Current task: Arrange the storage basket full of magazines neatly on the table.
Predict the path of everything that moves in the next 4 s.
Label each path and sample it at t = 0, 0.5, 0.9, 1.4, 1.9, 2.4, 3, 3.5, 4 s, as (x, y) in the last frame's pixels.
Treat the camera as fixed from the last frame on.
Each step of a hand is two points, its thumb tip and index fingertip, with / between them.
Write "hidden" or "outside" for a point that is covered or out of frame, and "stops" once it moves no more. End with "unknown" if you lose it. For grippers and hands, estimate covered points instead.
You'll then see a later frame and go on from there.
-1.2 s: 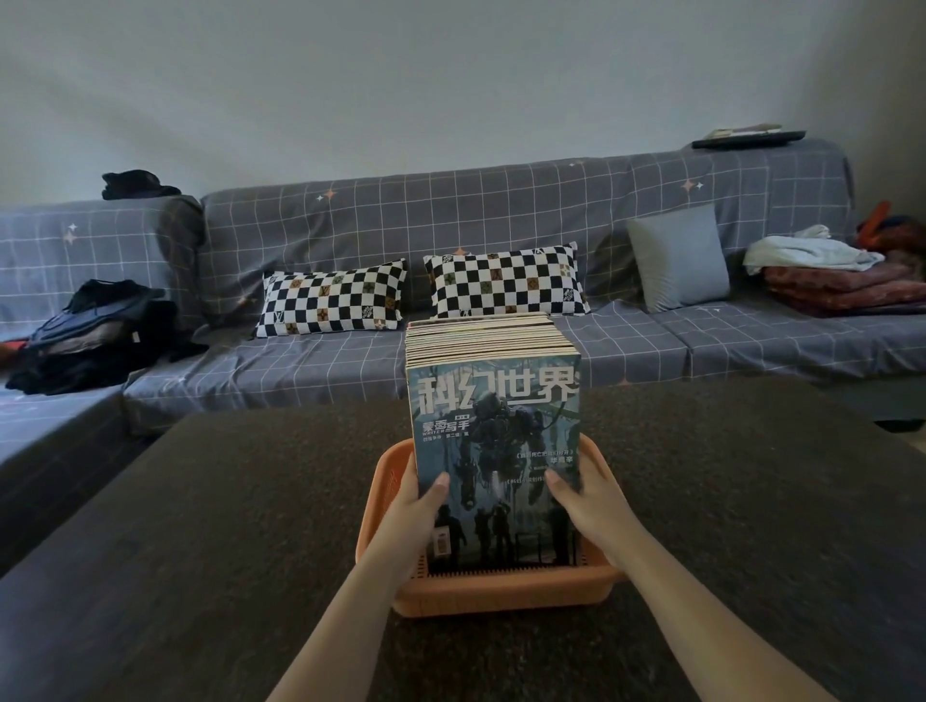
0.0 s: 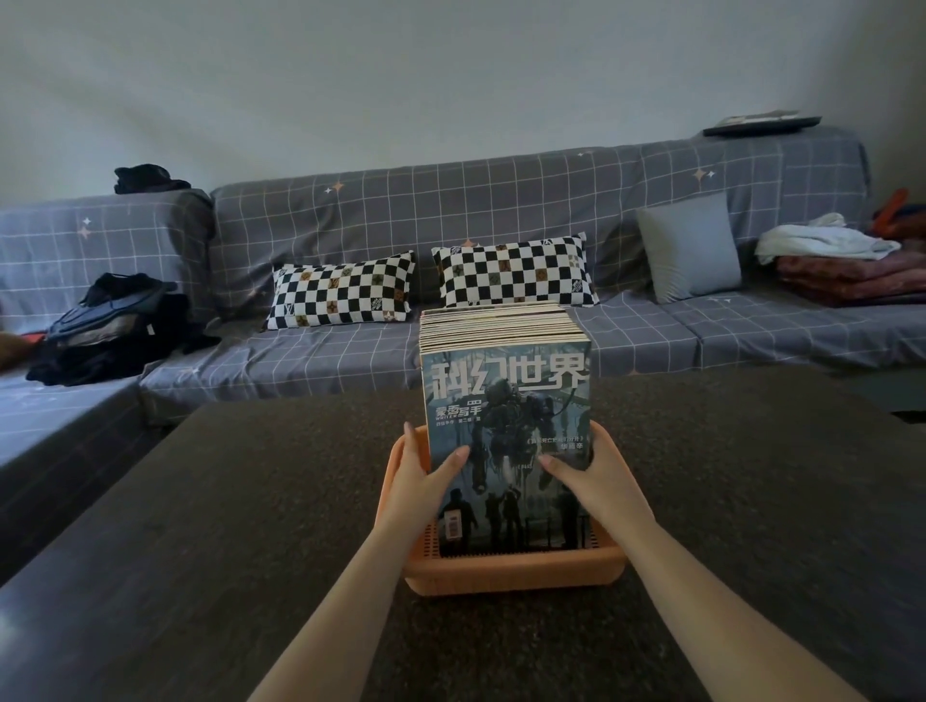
orange plastic storage basket: (512, 518) (511, 515) (533, 507) (641, 467) (743, 431) (793, 392) (799, 382) (800, 382) (809, 376)
stack of magazines: (508, 431) (506, 431) (521, 427) (629, 393) (733, 364) (787, 333) (795, 325) (794, 323) (801, 321)
left hand: (473, 450)/(415, 419) (413, 536)/(402, 518) (437, 534)/(428, 515) (561, 479)/(541, 469) (695, 432)/(664, 429) (759, 388)/(734, 392) (769, 376)/(742, 381) (768, 379)/(739, 379) (764, 375)/(721, 385)
right hand: (535, 452)/(565, 416) (597, 515)/(623, 502) (626, 518)/(636, 495) (734, 476)/(745, 467) (853, 433)/(851, 442) (919, 385)/(891, 412) outside/(892, 396) (900, 374)/(892, 404) (887, 375)/(918, 396)

